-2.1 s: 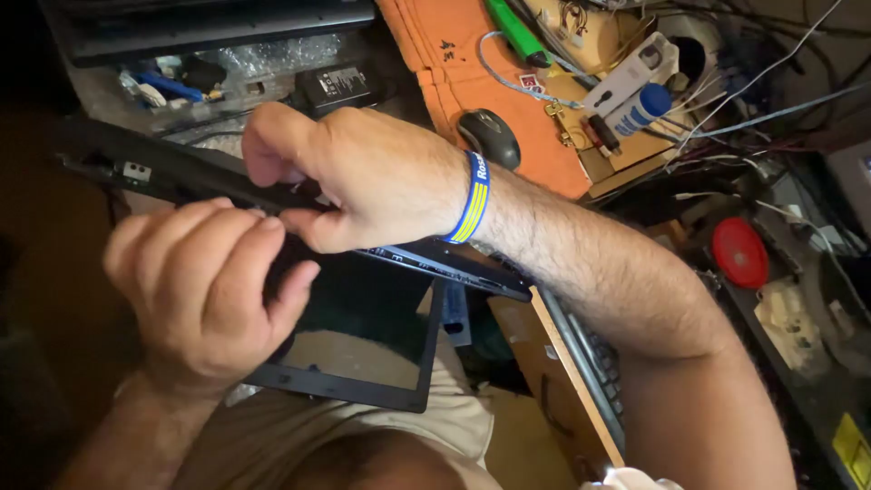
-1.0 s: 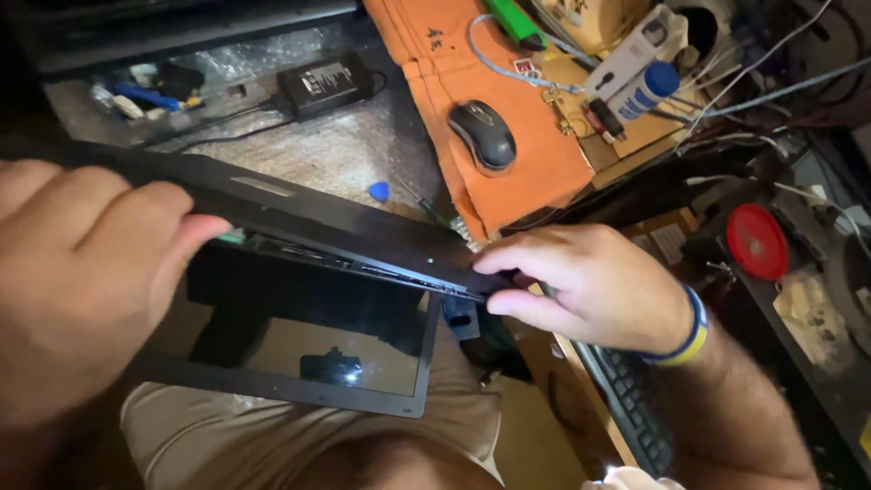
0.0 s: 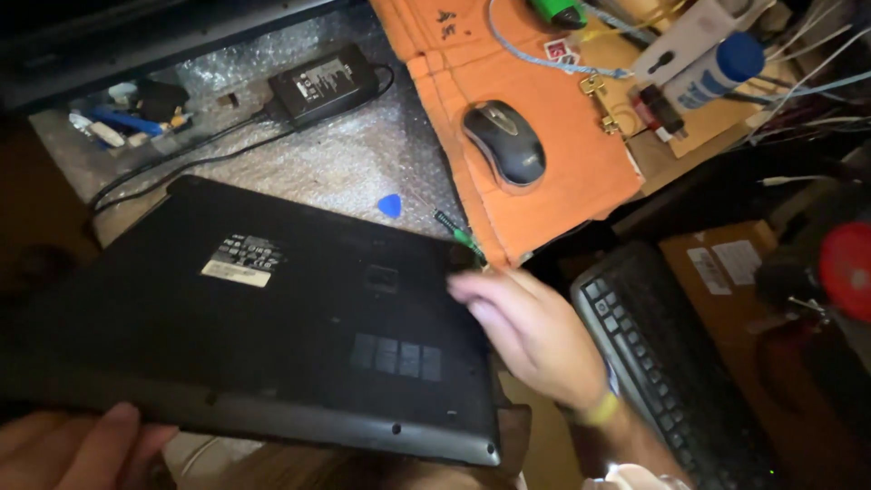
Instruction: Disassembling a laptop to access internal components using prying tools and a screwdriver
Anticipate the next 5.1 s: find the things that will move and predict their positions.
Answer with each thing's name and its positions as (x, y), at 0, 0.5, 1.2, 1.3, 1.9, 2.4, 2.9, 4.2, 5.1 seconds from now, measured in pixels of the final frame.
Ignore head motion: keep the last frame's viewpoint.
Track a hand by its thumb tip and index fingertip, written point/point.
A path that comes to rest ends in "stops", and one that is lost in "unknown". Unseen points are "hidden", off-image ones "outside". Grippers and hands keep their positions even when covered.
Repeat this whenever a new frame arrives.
black Acer laptop: (265, 313) (261, 319) (282, 314) (285, 313) (246, 350) (238, 345) (218, 350) (253, 313) (265, 314)
blue plastic prying pick: (389, 206) (441, 280) (571, 466) (553, 468) (530, 446) (525, 448) (512, 441) (494, 426) (536, 387)
left hand: (168, 433)/(123, 406) (162, 397)/(119, 374) unknown
right hand: (472, 307)/(451, 282) (386, 180)/(362, 171) (572, 468)/(581, 460) (557, 469)/(568, 461) (540, 465)/(552, 454) (534, 456)/(542, 458) (509, 442)/(536, 452) (496, 431)/(486, 407) (523, 388)/(526, 381)

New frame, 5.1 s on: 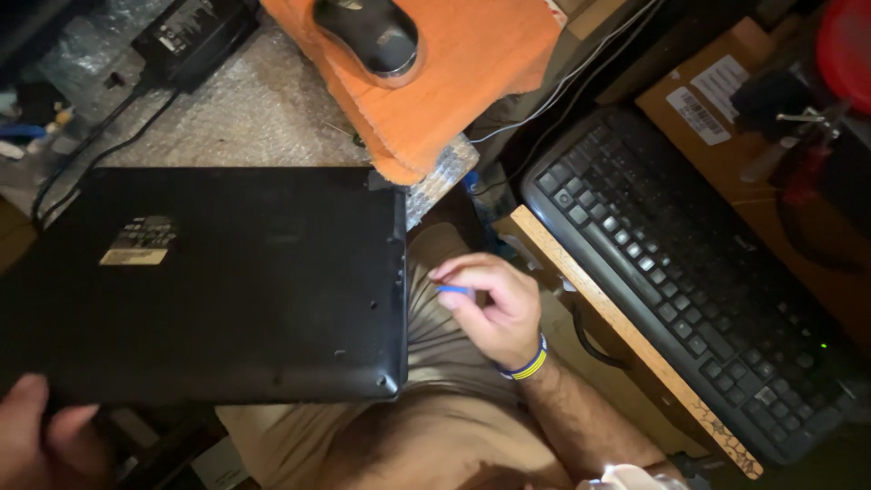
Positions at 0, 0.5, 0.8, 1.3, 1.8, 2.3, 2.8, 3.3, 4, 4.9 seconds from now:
black Acer laptop: (206, 274) (200, 272) (196, 264) (161, 287) (144, 289) (137, 283) (141, 262) (138, 260) (127, 241) (163, 212)
blue plastic prying pick: (455, 290) (463, 291) (467, 327) hidden hidden hidden hidden hidden (387, 323) (421, 270)
right hand: (442, 293)/(448, 286) (469, 293)/(462, 281) (414, 345)/(410, 288) (418, 312)/(394, 282) (424, 316)/(403, 274) (438, 308)/(414, 260) (440, 267)/(403, 228) (419, 236)/(390, 199) (373, 290)/(346, 242) (393, 238)/(370, 189)

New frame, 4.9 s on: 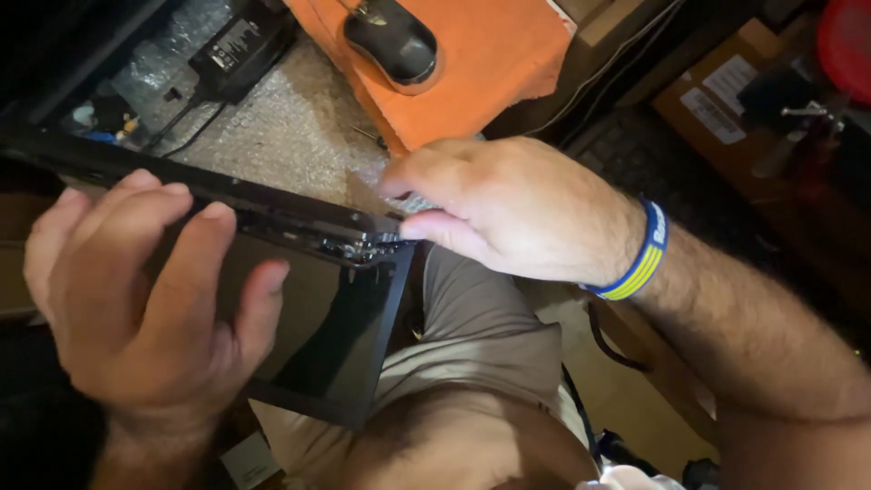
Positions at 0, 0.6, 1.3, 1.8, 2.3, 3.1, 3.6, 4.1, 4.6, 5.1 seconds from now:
black Acer laptop: (204, 211) (186, 209) (201, 208) (203, 213) (184, 215) (175, 206) (134, 204) (125, 213) (129, 217) (152, 228)
blue plastic prying pick: (428, 268) (448, 242) hidden hidden hidden (446, 263) (431, 262) (428, 263) (428, 262) (448, 262)
left hand: (272, 272)/(220, 218) (288, 273)/(213, 222) (271, 288)/(218, 256) (271, 302)/(215, 265) (272, 314)/(224, 282) (280, 312)/(228, 272) (279, 296)/(227, 266) (257, 286)/(223, 259) (120, 256)/(121, 227) (22, 270)/(56, 227)
right hand: (400, 237)/(382, 193) (400, 249)/(397, 218) (405, 255)/(398, 218) (407, 253)/(397, 224) (410, 252)/(396, 223) (402, 270)/(394, 226) (390, 256)/(385, 224) (391, 258)/(384, 222) (388, 262)/(382, 226) (407, 258)/(402, 223)

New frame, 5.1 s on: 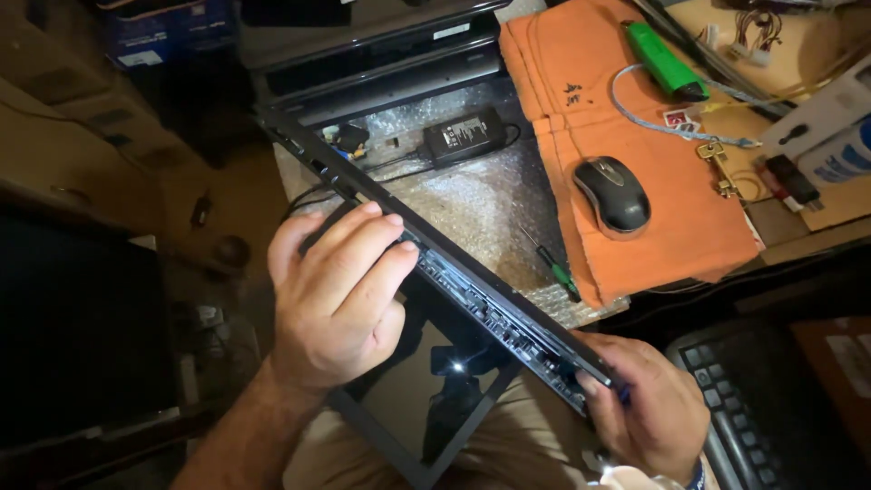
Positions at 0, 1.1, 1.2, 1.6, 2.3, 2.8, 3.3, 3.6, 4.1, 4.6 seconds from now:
black Acer laptop: (429, 265) (454, 274) (454, 273) (456, 266) (454, 249) (438, 249) (424, 250) (416, 264) (374, 315) (377, 323)
blue plastic prying pick: (625, 395) hidden hidden (670, 333) (647, 352) (633, 370) (615, 398) (606, 417) hidden hidden
left hand: (368, 266)/(413, 251) (458, 171)/(462, 174) (456, 169)/(462, 175) (448, 177)/(457, 176) (453, 193)/(442, 203) (410, 208)/(429, 220) (381, 249)/(400, 256) (356, 285)/(382, 280) (320, 413)/(309, 396) (339, 426)/(318, 412)
right hand: (587, 374)/(587, 342) (653, 302)/(658, 312) (652, 302)/(656, 310) (649, 303)/(653, 314) (628, 330)/(632, 313) (610, 352)/(613, 333) (589, 378)/(584, 350) (580, 398)/(567, 370) (480, 476)/(487, 451) (441, 475)/(455, 456)

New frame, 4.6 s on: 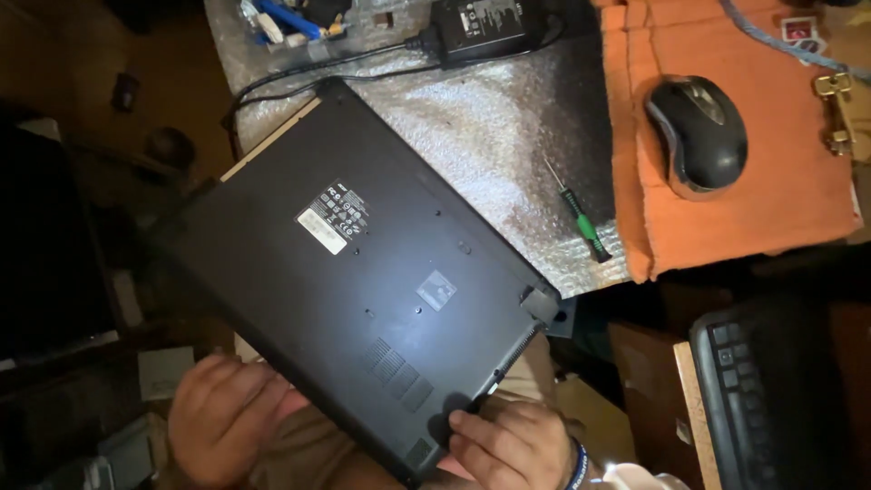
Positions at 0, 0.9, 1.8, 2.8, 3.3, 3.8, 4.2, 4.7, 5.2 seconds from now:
black Acer laptop: (361, 272) (357, 259) (349, 249) (345, 251) (344, 255) (332, 261) stops
blue plastic prying pick: hidden (554, 372) (474, 153) stops
green and black precision screwdriver: (581, 218) (581, 218) (578, 222) (455, 319) (416, 320) (416, 314) (421, 312) (419, 326) (416, 312)
left hand: (311, 394)/(284, 379) (319, 382)/(290, 372) (315, 371)/(295, 364) (318, 376)/(296, 364) (319, 376)/(297, 363) (309, 378)/(288, 364) stops
right hand: (436, 461)/(456, 442) (530, 370)/(519, 340) (579, 238)/(593, 233) (469, 332)/(470, 316) (410, 337)/(460, 339) (418, 354)/(453, 325) (419, 332)/(455, 320) (440, 350)/(431, 337) (417, 341)/(467, 325)

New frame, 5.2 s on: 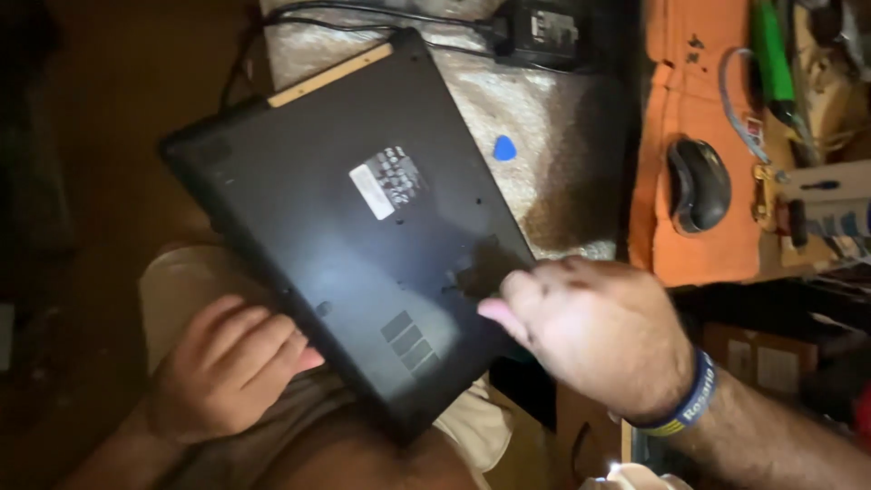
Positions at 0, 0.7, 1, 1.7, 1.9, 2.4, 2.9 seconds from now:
black Acer laptop: (365, 229) (360, 226) (357, 226) (353, 226) (351, 227) (348, 223) (347, 221)
green and black precision screwdriver: (487, 295) (492, 300) (487, 297) (488, 298) (485, 299) (501, 303) (506, 300)
right hand: (478, 323)/(536, 313) (492, 326)/(527, 311) (488, 320)/(522, 302) (496, 317)/(520, 310) (493, 302)/(536, 310) (523, 322)/(492, 318) (538, 326)/(504, 314)

